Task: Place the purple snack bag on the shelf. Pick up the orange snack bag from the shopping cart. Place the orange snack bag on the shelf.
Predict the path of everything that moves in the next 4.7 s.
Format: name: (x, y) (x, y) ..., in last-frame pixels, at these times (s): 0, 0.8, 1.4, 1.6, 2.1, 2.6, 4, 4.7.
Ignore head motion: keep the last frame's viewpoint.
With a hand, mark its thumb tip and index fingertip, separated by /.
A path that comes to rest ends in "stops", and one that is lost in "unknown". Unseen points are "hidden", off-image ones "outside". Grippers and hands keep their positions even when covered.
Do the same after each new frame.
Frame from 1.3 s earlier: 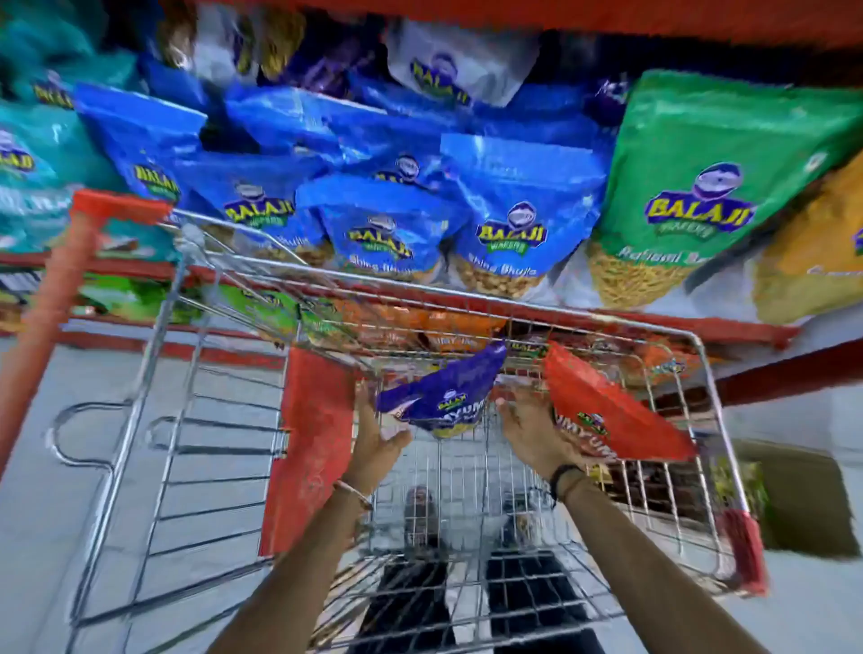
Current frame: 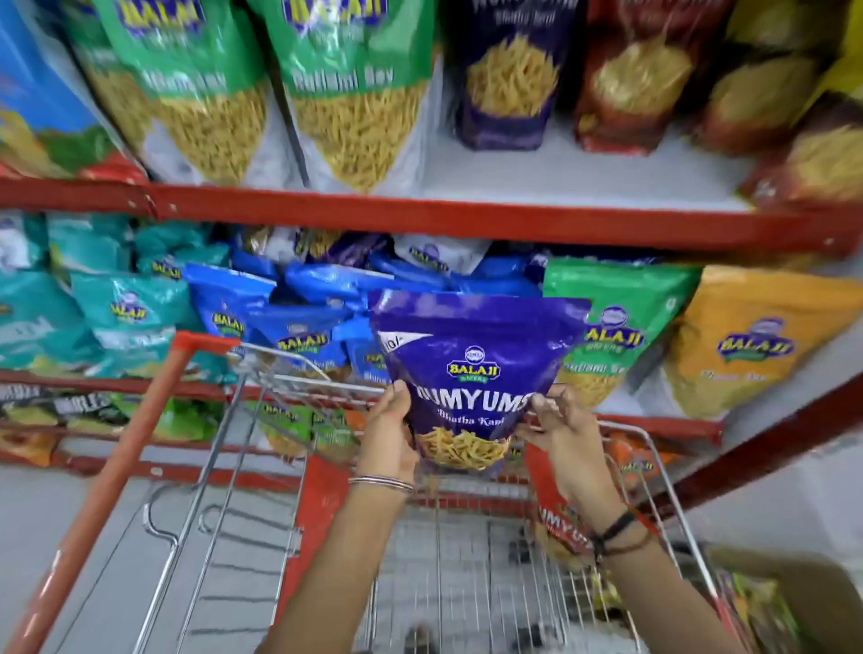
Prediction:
purple Numyums snack bag: (472, 380) (572, 24) (543, 34) (544, 38) (539, 46) stops
orange Numyums snack bag: (564, 519) (564, 519) (564, 519) (564, 519) (564, 519) (564, 519) (577, 486) (732, 289)
left hand: (408, 381)/(425, 377) (489, 27)/(505, 12) (495, 57)/(474, 58) (482, 63)/(483, 53) (458, 96)/(468, 89) (516, 326)/(522, 307) (528, 495)/(540, 489) (632, 304)/(624, 287)
right hand: (534, 397)/(534, 403) (632, 66)/(641, 56) (602, 78)/(577, 87) (602, 86)/(568, 100) (620, 105)/(570, 130) (659, 366)/(616, 365) (623, 521)/(626, 520) (791, 314)/(814, 329)

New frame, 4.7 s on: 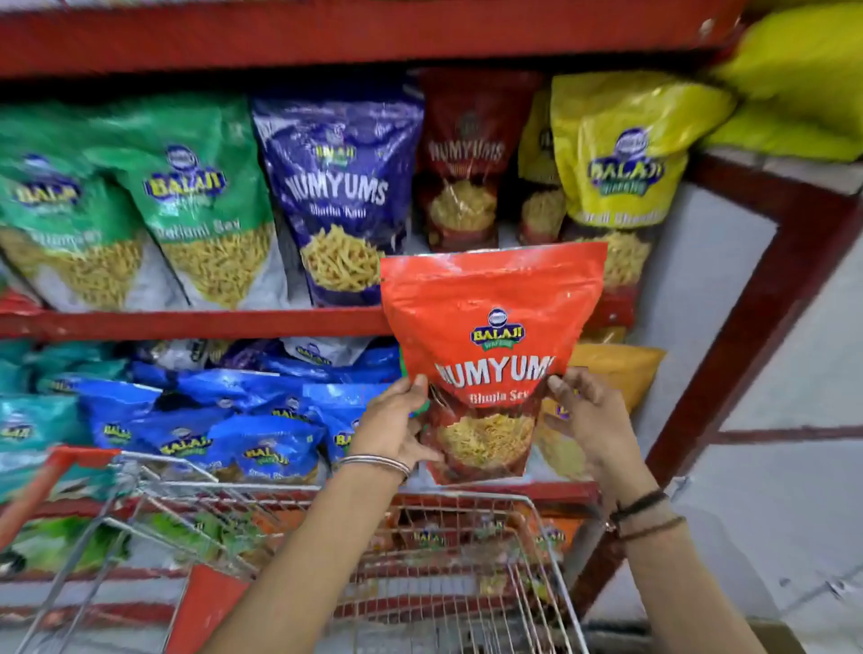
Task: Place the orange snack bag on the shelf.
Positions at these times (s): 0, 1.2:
orange Numyums snack bag: (491, 364) (479, 173)
left hand: (428, 382)/(431, 368) (443, 222)/(442, 206)
right hand: (551, 379)/(558, 390) (543, 210)/(520, 223)

